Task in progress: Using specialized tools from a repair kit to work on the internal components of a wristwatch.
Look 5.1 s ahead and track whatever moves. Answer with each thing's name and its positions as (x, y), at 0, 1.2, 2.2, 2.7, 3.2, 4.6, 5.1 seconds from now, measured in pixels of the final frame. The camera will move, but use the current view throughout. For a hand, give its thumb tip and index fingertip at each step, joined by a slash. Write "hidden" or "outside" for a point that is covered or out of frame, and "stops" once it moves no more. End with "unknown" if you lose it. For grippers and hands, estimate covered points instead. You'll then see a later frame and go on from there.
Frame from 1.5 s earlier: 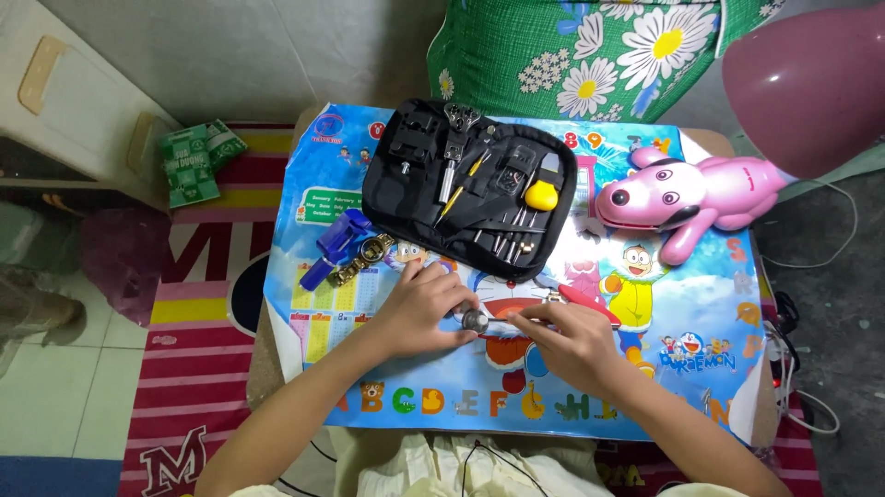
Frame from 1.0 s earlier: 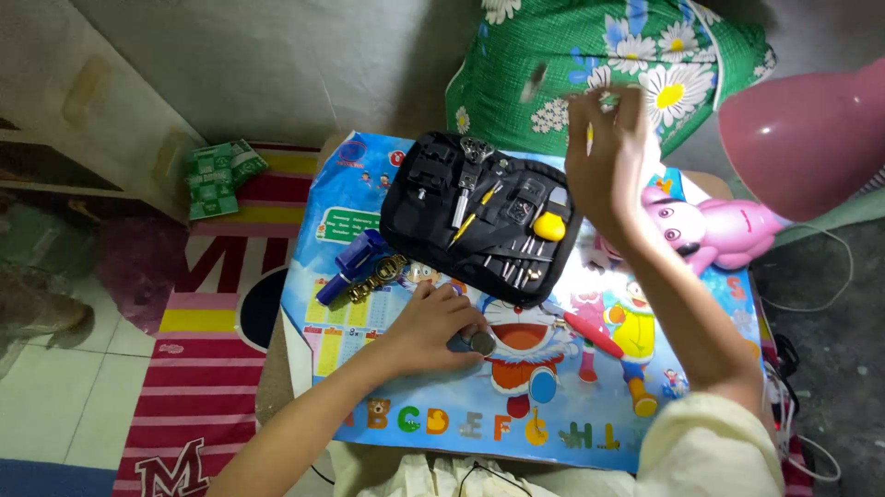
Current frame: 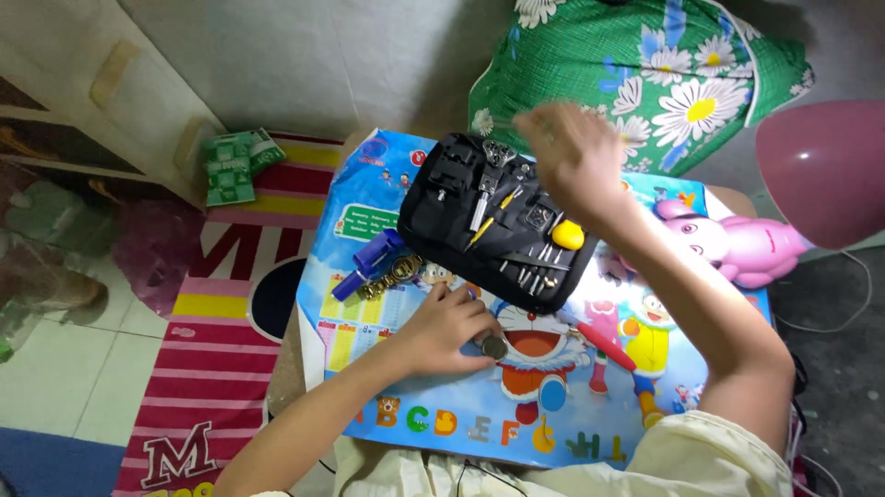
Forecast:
right hand: (520, 120)/(531, 128) outside (533, 367)/(523, 358) (547, 370)/(528, 351) (542, 369)/(522, 349) (538, 369)/(521, 349) (533, 367)/(520, 348)

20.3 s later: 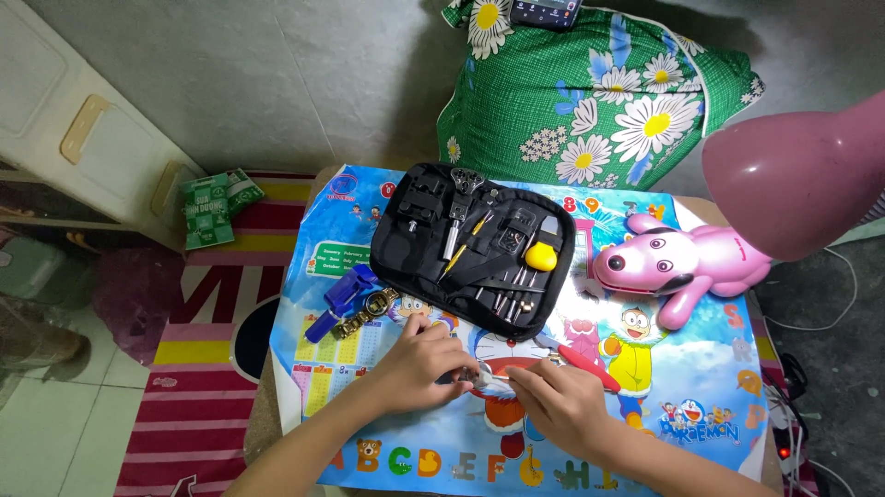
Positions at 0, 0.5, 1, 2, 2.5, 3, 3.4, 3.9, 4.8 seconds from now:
metal tweezers with white cotton wad: (499, 377) (498, 380) (498, 383) (557, 35) hidden hidden hidden (481, 89) (515, 180)
right hand: (515, 381)/(512, 372) (515, 383)/(507, 373) (514, 384)/(508, 375) (580, 59)/(572, 36) outside (587, 8)/outside outside (508, 105)/(489, 89) (550, 187)/(558, 195)

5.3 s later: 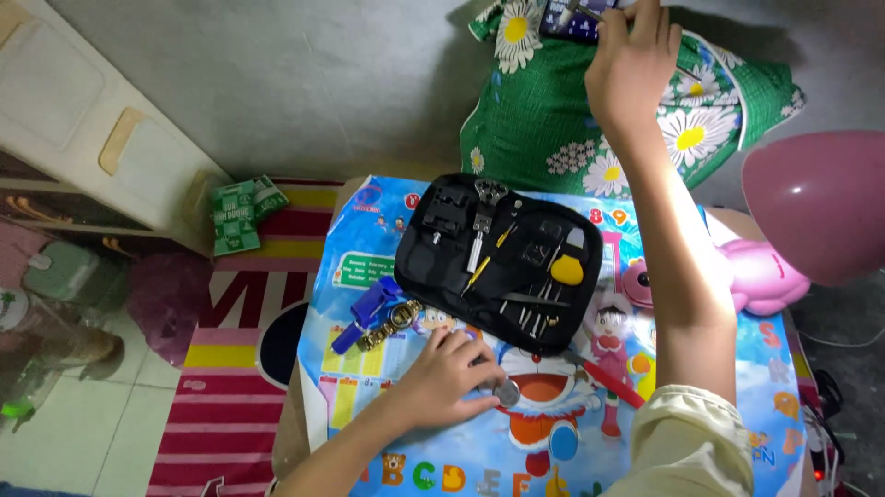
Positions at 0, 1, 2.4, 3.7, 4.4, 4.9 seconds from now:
metal tweezers with white cotton wad: (585, 11) (521, 157) (518, 396) (518, 410) stops
left hand: (497, 399)/(494, 385) (503, 402)/(492, 383) (496, 408)/(503, 386) (495, 409)/(503, 386) (509, 420)/(505, 391) (509, 417)/(509, 389)
right hand: (605, 21)/(605, 21) (544, 170)/(555, 187) (536, 399)/(530, 391) (533, 406)/(529, 401) (534, 413)/(529, 409) (534, 408)/(533, 403)

